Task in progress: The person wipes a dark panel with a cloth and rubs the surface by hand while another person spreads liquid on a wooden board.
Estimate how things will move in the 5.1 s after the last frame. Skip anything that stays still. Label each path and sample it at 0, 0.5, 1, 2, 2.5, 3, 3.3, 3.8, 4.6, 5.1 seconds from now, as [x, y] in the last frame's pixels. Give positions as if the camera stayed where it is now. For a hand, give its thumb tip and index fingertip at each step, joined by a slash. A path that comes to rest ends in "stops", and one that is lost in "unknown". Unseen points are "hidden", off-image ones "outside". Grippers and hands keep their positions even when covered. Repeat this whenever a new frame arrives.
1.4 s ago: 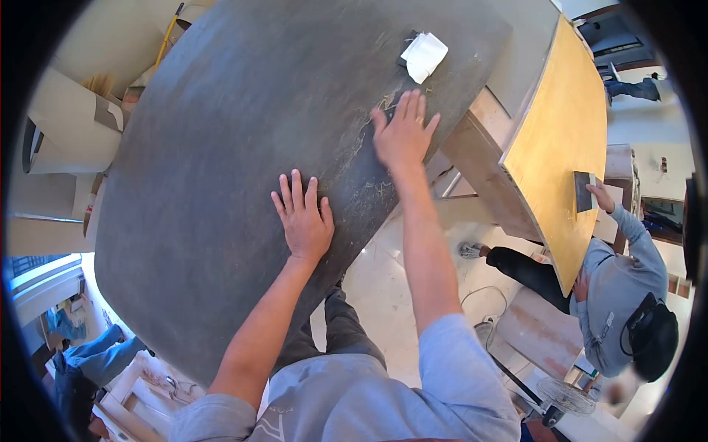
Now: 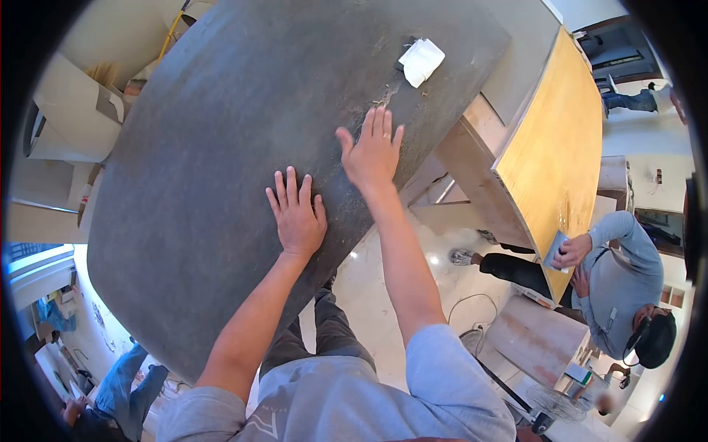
right hand: [343, 127]/[378, 105] [348, 120]/[387, 95] [351, 94]/[391, 79] [351, 112]/[383, 89] [337, 122]/[371, 98] [332, 131]/[368, 107] [337, 114]/[372, 94] [340, 121]/[373, 95] [348, 113]/[377, 93] [331, 133]/[361, 105]

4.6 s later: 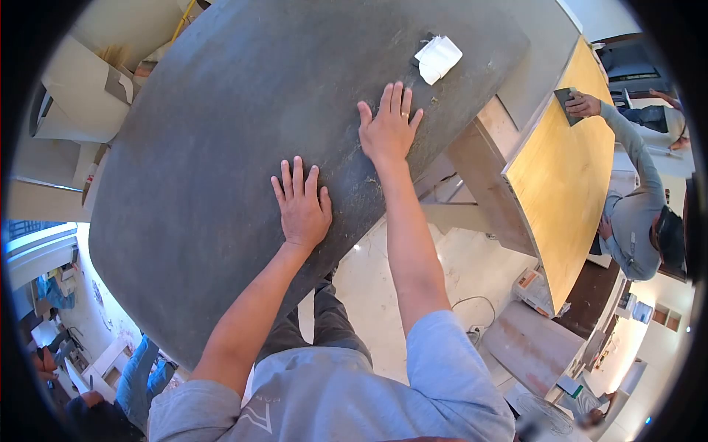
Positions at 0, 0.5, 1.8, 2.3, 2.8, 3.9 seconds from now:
right hand: [359, 107]/[391, 88] [341, 125]/[373, 99] [378, 86]/[416, 76] [369, 100]/[409, 88] [349, 137]/[373, 105] [429, 129]/[428, 120]

